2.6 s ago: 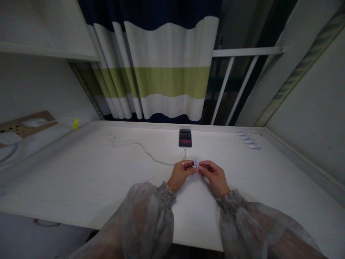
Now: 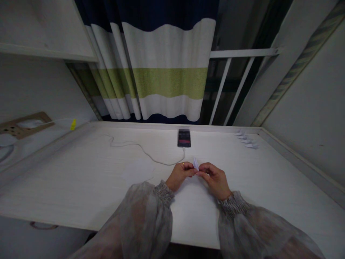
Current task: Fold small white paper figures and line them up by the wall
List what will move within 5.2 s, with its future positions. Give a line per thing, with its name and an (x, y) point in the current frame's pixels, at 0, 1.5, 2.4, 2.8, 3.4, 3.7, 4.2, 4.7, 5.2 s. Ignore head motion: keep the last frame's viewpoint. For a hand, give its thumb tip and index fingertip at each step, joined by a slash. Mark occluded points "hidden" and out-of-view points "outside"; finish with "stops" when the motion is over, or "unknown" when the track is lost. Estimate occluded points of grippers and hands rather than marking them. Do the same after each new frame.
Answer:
left hand: (199, 171)/(197, 171) (195, 168)/(193, 166) (195, 169)/(186, 161) (197, 169)/(198, 168) (197, 169)/(196, 169) (197, 169)/(195, 171) (197, 170)/(191, 163) stops
right hand: (197, 173)/(199, 171) (197, 170)/(198, 166) (195, 170)/(198, 167) (196, 171)/(197, 168) (197, 172)/(195, 171) (196, 173)/(195, 169) (199, 170)/(201, 162) stops

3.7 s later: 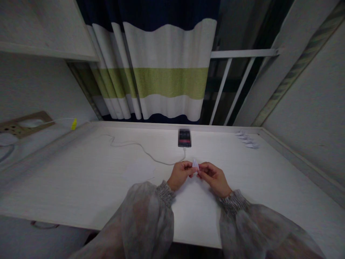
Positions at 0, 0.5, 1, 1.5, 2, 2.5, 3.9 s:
left hand: (199, 169)/(197, 170) (199, 170)/(193, 163) (199, 171)/(194, 164) (197, 170)/(193, 164) (197, 170)/(193, 164) (198, 170)/(194, 164) (198, 172)/(198, 171)
right hand: (198, 172)/(197, 169) (201, 169)/(203, 162) (200, 169)/(202, 163) (200, 170)/(202, 164) (200, 170)/(201, 165) (199, 169)/(201, 165) (203, 173)/(203, 174)

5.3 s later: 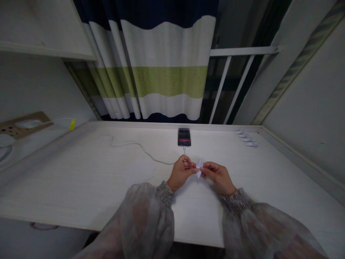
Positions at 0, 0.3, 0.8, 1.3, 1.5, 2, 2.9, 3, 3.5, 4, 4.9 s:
left hand: (200, 170)/(190, 163) (202, 171)/(191, 163) (201, 170)/(189, 162) (200, 167)/(187, 160) (201, 169)/(187, 160) (198, 167)/(188, 159) (199, 166)/(193, 164) (200, 167)/(197, 166) (205, 170)/(200, 168) (201, 166)/(199, 167) (202, 169)/(195, 164)
right hand: (200, 169)/(201, 170) (199, 170)/(203, 171) (199, 171)/(203, 172) (199, 169)/(201, 173) (199, 169)/(202, 174) (201, 169)/(202, 172) (200, 168)/(202, 172) (200, 168)/(203, 172) (200, 170)/(201, 171) (201, 168)/(203, 167) (202, 168)/(203, 163)

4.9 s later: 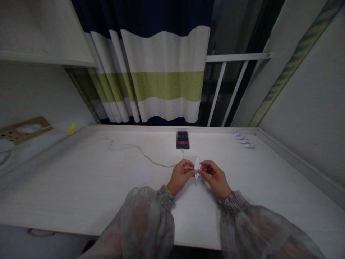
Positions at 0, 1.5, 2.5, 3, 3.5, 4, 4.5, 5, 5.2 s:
right hand: (199, 171)/(200, 165) (198, 171)/(200, 163) (198, 173)/(198, 169) (199, 172)/(200, 170) (200, 173)/(200, 172) (202, 174)/(199, 176) (199, 171)/(199, 170) (199, 169)/(200, 173) (199, 170)/(200, 174)

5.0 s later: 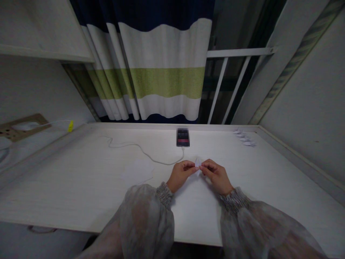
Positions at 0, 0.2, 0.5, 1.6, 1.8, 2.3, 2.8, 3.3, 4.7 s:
small folded white paper figure: (198, 165) (197, 165) (198, 168) (195, 169) (194, 169) (195, 174) (195, 175) (196, 177) (196, 178)
left hand: (199, 169)/(195, 167) (198, 169)/(195, 170) (199, 169)/(197, 172) (199, 168)/(197, 171) (198, 167)/(196, 171) (200, 172)/(197, 175) (202, 172)/(196, 177) (202, 174)/(196, 177) (203, 177)/(196, 180)

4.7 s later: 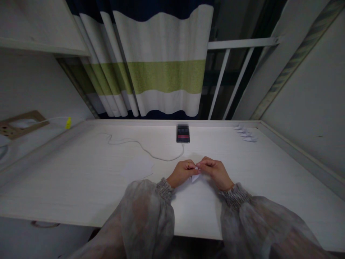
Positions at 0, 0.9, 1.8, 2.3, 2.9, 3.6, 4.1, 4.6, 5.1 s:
small folded white paper figure: (196, 173) (199, 168) (197, 164) (196, 167) (196, 166) (194, 168) (196, 171) stops
left hand: (203, 172)/(196, 175) (203, 173)/(199, 173) (200, 169)/(196, 169) (196, 163)/(194, 163) (196, 159)/(196, 162) (198, 166)/(196, 167) (200, 170)/(197, 171) stops
right hand: (197, 165)/(198, 168) (198, 163)/(201, 166) (198, 164)/(200, 168) (197, 164)/(199, 168) (198, 164)/(200, 168) (202, 160)/(199, 162) (201, 164)/(198, 165) (201, 165)/(198, 167) (201, 167)/(201, 167)

